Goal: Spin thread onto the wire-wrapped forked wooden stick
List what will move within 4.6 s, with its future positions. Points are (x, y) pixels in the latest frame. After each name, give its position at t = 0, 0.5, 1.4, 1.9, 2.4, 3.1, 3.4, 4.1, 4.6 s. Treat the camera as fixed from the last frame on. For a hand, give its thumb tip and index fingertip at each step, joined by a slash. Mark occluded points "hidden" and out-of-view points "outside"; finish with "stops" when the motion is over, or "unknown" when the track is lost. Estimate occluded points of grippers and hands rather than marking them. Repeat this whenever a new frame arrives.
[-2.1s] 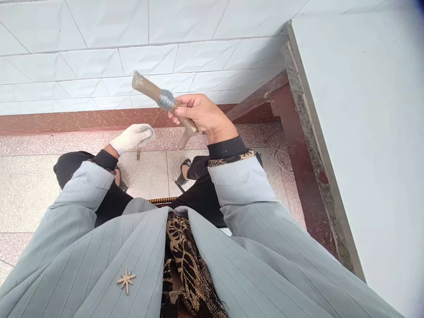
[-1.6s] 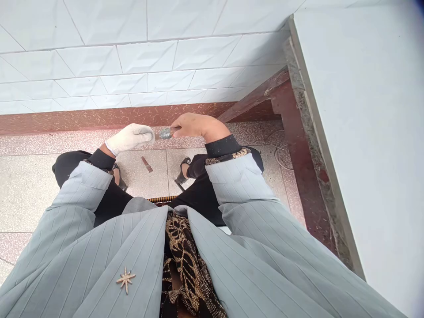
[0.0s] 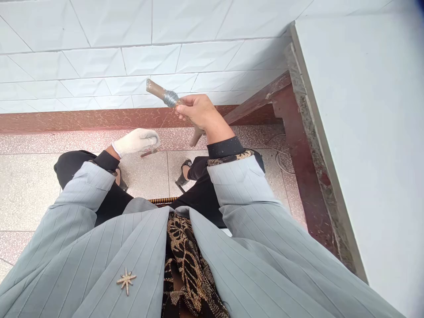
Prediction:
wire-wrapped forked wooden stick: (173, 101) (167, 147) (173, 99) (170, 150) (176, 103) (166, 158) (166, 119) (161, 127) (156, 150)
small brown wooden stick: (148, 153) (133, 163) (139, 158) (134, 160) (138, 158) (140, 166) (146, 158) (135, 161) (135, 166)
left hand: (155, 140)/(155, 146) (152, 140)/(152, 144) (160, 147)/(158, 152) (155, 146)/(152, 150) (156, 145)/(156, 150) (147, 137)/(149, 141) (149, 135)/(149, 140) (150, 147)/(149, 151) (140, 131)/(142, 135)
right hand: (168, 107)/(174, 110) (176, 147)/(176, 150) (165, 105)/(170, 113) (178, 153)/(179, 154) (170, 111)/(180, 114) (172, 161)/(172, 162) (163, 128)/(168, 127) (167, 131)/(167, 132) (164, 154)/(153, 153)

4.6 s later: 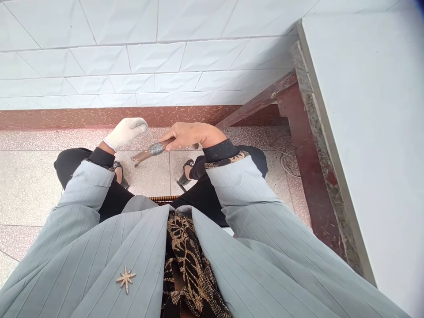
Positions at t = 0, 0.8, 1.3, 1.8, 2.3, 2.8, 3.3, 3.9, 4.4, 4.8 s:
wire-wrapped forked wooden stick: (159, 148) (165, 129) (157, 150) (159, 114) (162, 151) (168, 109) (167, 117) (164, 135) (163, 123) (157, 159)
small brown wooden stick: (138, 163) (139, 175) (137, 168) (138, 164) (140, 167) (141, 163) (135, 167) (136, 161) (150, 164) (155, 170)
left hand: (143, 128)/(145, 132) (147, 142)/(149, 146) (144, 137)/(145, 140) (155, 144)/(155, 150) (150, 143)/(149, 147) (152, 141)/(152, 146) (156, 151)/(154, 155) (147, 134)/(148, 138) (155, 150)/(153, 154) (149, 141)/(149, 146)
right hand: (167, 151)/(156, 150) (171, 134)/(171, 136) (166, 154)/(153, 151) (162, 125)/(156, 117) (170, 151)/(168, 152) (166, 120)/(164, 119) (174, 123)/(173, 121) (166, 142)/(157, 134) (169, 129)/(169, 128) (167, 162)/(159, 162)

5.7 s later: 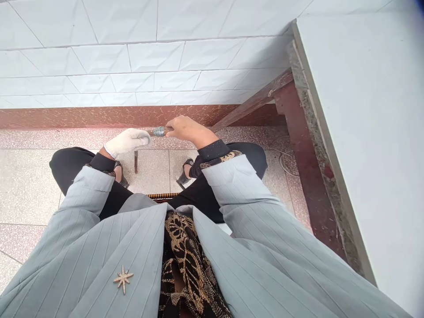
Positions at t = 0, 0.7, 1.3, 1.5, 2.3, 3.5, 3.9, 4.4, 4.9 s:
wire-wrapped forked wooden stick: (161, 132) (171, 100) (163, 121) (163, 122) (163, 125) (166, 115) (162, 157) (158, 133) (162, 121)
small brown wooden stick: (136, 162) (143, 162) (145, 165) (146, 164) hidden (141, 164) (140, 168) (139, 162) (138, 166)
left hand: (148, 141)/(147, 146) (151, 144)/(150, 149) (152, 148)/(147, 152) (151, 149)/(147, 153) unknown
right hand: (168, 135)/(168, 135) (168, 110)/(174, 113) (169, 127)/(169, 125) (170, 127)/(170, 125) (166, 134)/(164, 133) (172, 122)/(173, 122) (169, 157)/(168, 159) (163, 141)/(157, 139) (172, 127)/(169, 126)

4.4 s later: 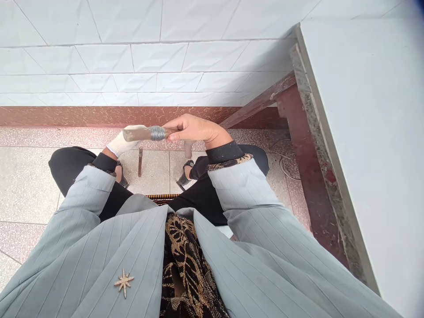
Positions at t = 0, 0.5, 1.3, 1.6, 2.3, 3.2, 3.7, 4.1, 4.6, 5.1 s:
wire-wrapped forked wooden stick: (160, 133) (164, 121) (165, 127) (174, 96) (162, 135) (170, 148) (173, 101) (170, 108) (162, 155) (162, 122)
small brown wooden stick: (140, 163) (139, 166) (141, 164) (134, 169) (136, 166) (133, 170) (140, 164) (140, 171) (138, 168) (137, 164)
left hand: (146, 134)/(147, 139) (152, 147)/(152, 151) (145, 134)/(148, 138) (148, 140)/(150, 144) (147, 135)/(149, 139) (144, 138)/(146, 142) (145, 139)/(148, 143) (148, 145)/(149, 150) (143, 135)/(147, 139) (147, 136)/(149, 140)
right hand: (165, 142)/(159, 139) (173, 128)/(170, 126) (171, 138)/(163, 134) (170, 106)/(172, 107) (170, 146)/(159, 142) (178, 148)/(176, 149) (174, 115)/(173, 116) (176, 117)/(175, 114) (172, 154)/(169, 155) (167, 133)/(165, 129)

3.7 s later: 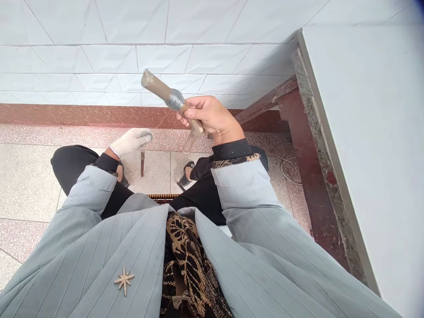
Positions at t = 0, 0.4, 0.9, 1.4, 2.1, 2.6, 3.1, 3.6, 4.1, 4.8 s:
wire-wrapped forked wooden stick: (177, 101) (173, 108) (164, 154) (165, 121) (163, 156) (174, 99) (166, 161) (173, 106) (168, 158) (172, 112)
left hand: (148, 139)/(150, 142) (151, 144)/(152, 149) (146, 135)/(150, 138) (149, 135)/(152, 139) (149, 138)/(150, 142) (155, 146)/(155, 151) (151, 138)/(152, 142) (154, 145)/(154, 150) (151, 142)/(153, 145) (155, 146)/(155, 151)
right hand: (178, 115)/(177, 116) (178, 117)/(178, 115) (174, 154)/(171, 155) (170, 132)/(168, 129) (174, 157)/(166, 155) (171, 111)/(171, 111) (174, 162)/(170, 160) (175, 116)/(175, 115) (179, 157)/(174, 158) (178, 121)/(179, 120)

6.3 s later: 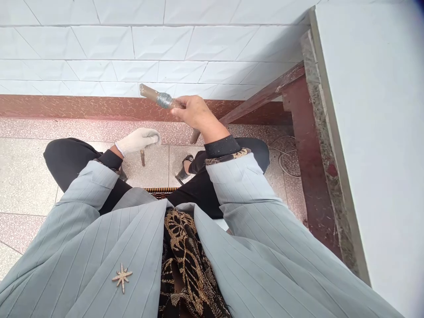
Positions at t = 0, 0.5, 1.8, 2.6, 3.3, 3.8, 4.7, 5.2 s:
wire-wrapped forked wooden stick: (166, 102) (163, 119) (161, 105) (159, 112) (170, 94) (159, 154) (168, 153) (173, 92)
small brown wooden stick: (142, 157) (141, 159) (143, 157) (141, 152) (143, 158) (132, 137) (141, 159) (138, 150)
left hand: (156, 140)/(158, 145) (150, 131)/(151, 136) (152, 138)/(152, 142) (149, 133)/(150, 137) (146, 134)/(150, 139) (140, 119)/(145, 124) (149, 134)/(151, 139) (153, 143)/(155, 146)
right hand: (169, 112)/(169, 112) (168, 130)/(159, 125) (163, 116)/(162, 117) (162, 124)/(159, 118) (173, 104)/(173, 104) (171, 155)/(162, 155) (176, 155)/(170, 151) (174, 104)/(172, 106)

